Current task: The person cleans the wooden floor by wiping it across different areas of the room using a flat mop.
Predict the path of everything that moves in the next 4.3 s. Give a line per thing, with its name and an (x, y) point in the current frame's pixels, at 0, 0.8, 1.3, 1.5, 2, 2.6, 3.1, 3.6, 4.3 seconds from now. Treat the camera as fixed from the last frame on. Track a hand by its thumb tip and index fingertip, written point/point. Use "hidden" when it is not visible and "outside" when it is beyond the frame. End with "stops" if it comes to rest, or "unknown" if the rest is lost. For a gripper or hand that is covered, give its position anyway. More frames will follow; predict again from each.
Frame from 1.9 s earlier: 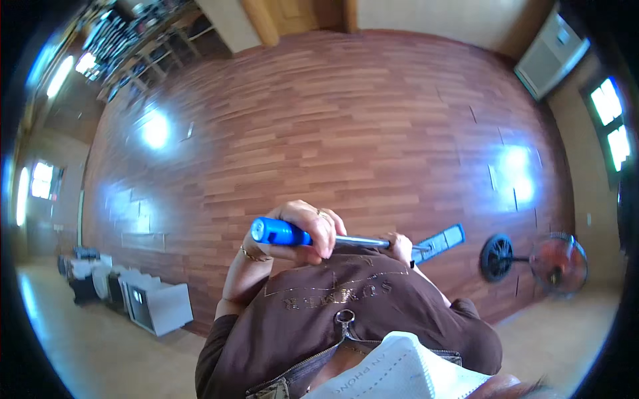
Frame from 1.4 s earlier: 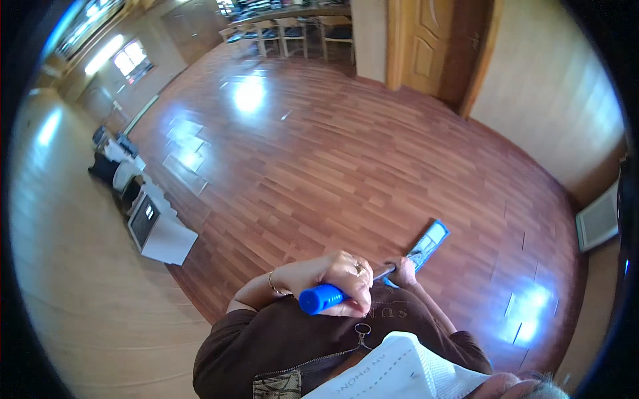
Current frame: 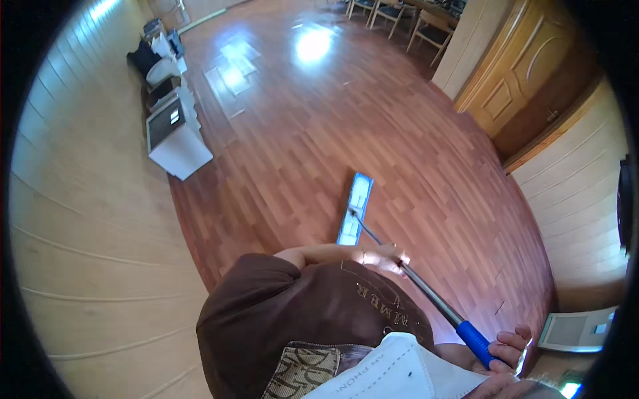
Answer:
flat mop with blue head and metal handle: (411, 274) (296, 220) (270, 225) (266, 217) (259, 183) (317, 180) (406, 265) (421, 302) (402, 212)
left hand: (399, 276)/(398, 267) (301, 231)/(298, 228) (287, 247)/(279, 245) (286, 239)/(278, 237) (265, 196)/(262, 192) (319, 193)/(316, 186) (394, 278)/(398, 271) (405, 309)/(410, 305) (408, 207)/(402, 204)
right hand: (458, 387)/(481, 362) (406, 241)/(390, 200) (354, 115)/(312, 106) (329, 182)/(318, 147) (264, 196)/(275, 187) (341, 215)/(344, 208) (409, 369)/(426, 343) (414, 389)/(424, 386) (531, 256)/(508, 198)

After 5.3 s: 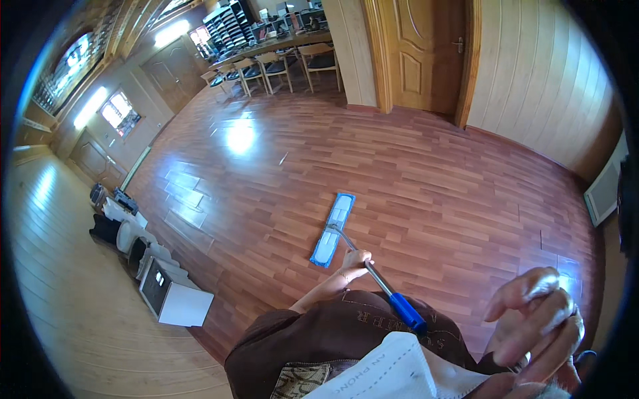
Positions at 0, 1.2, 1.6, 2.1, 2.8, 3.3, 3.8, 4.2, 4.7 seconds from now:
flat mop with blue head and metal handle: (371, 269) (369, 268) (340, 278) (293, 297) (349, 256) (411, 268) (392, 240) (346, 206) (292, 198)
left hand: (373, 263)/(366, 263) (370, 257)/(363, 262) (345, 271)/(339, 277) (295, 295)/(291, 299) (359, 259)/(351, 263) (419, 277)/(417, 275) (403, 247)/(401, 246) (361, 214)/(356, 214) (300, 213)/(295, 217)

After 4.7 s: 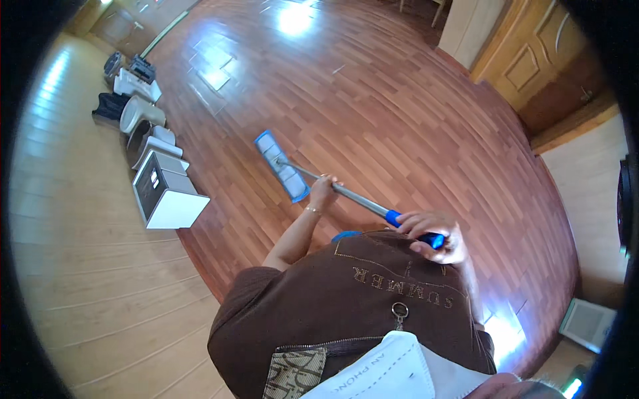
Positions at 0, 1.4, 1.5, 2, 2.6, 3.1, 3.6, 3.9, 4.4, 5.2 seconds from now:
flat mop with blue head and metal handle: (343, 191) (423, 152) (436, 168) (441, 187) (356, 94) (292, 112) (282, 145) (305, 135) (381, 129) (314, 112)
left hand: (341, 185)/(334, 186) (424, 168)/(418, 164) (435, 184)/(428, 178) (436, 203)/(435, 200) (362, 108)/(360, 108) (296, 126)/(294, 123) (286, 155)/(282, 159) (308, 147)/(305, 148) (386, 139)/(382, 143) (228, 119)/(221, 76)
right hand: (411, 248)/(411, 239) (448, 230)/(459, 214) (452, 240)/(459, 231) (446, 268)/(455, 267) (375, 113)/(377, 107) (323, 115)/(323, 112) (327, 125)/(325, 124) (355, 115)/(362, 111) (415, 175)/(410, 141) (330, 145)/(336, 138)

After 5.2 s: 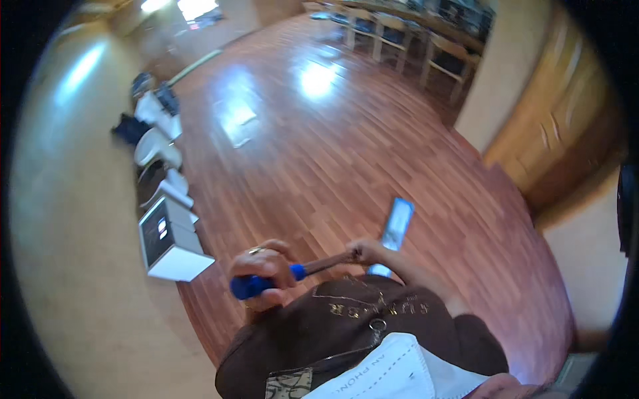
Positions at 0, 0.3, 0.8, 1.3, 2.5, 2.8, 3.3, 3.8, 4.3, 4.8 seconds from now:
flat mop with blue head and metal handle: (337, 259) (340, 241) (415, 273) (434, 363) (468, 342) (470, 307) (501, 294) (506, 340) (494, 351) (537, 324)
left hand: (270, 326)/(258, 278) (244, 265)/(245, 241) (365, 262)/(373, 251) (430, 360)/(437, 354) (455, 385)/(462, 382) (472, 379)/(484, 363) (507, 341)/(515, 319) (521, 332)/(526, 327) (531, 324)/(531, 322) (564, 304)/(565, 300)
right hand: (344, 266)/(351, 258) (337, 249)/(342, 248) (401, 274)/(405, 275) (418, 355)/(421, 356) (449, 320)/(453, 320) (449, 289)/(452, 287) (474, 286)/(476, 285) (485, 342)/(487, 344) (464, 359)/(463, 363) (511, 336)/(512, 337)

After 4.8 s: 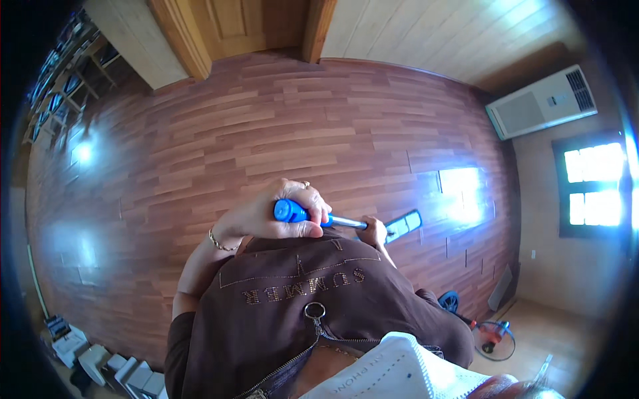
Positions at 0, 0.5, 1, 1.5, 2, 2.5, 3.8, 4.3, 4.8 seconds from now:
flat mop with blue head and metal handle: (354, 223) (310, 177) (195, 277) (193, 295) (272, 171) (357, 159) (304, 84) (216, 89) (171, 81)
left hand: (319, 239)/(317, 228) (288, 252)/(275, 246) outside outside (263, 273)/(230, 236) (323, 180)/(324, 171) (273, 75)/(265, 66) (234, 74)/(222, 68) (220, 91)/(197, 73)
right hand: (357, 227)/(361, 225) (310, 179)/(321, 175) (211, 268)/(207, 258) (211, 281)/(209, 277) (275, 175)/(274, 172) (358, 164)/(359, 161) (310, 106)/(311, 103) (215, 121)/(211, 107) (191, 86)/(186, 88)

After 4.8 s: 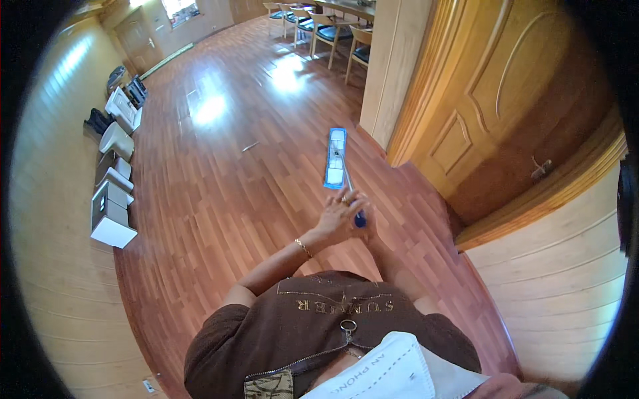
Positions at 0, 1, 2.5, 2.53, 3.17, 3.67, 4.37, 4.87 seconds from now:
flat mop with blue head and metal handle: (347, 180) (387, 284) (332, 218) (338, 214) (398, 181) (371, 156) (278, 147) (242, 167)
left hand: (361, 233)/(364, 203) (387, 284)/(382, 281) (331, 222)/(326, 228) (336, 222)/(332, 225) (397, 197)/(394, 193) (376, 172)/(371, 169) (284, 159)/(279, 160) (248, 180)/(242, 183)
right hand: (354, 201)/(350, 197) (429, 377)/(443, 364) (401, 227)/(397, 220) (408, 226)/(403, 218) (420, 206)/(423, 200) (384, 160)/(387, 161) (298, 144)/(304, 142) (269, 157)/(273, 156)

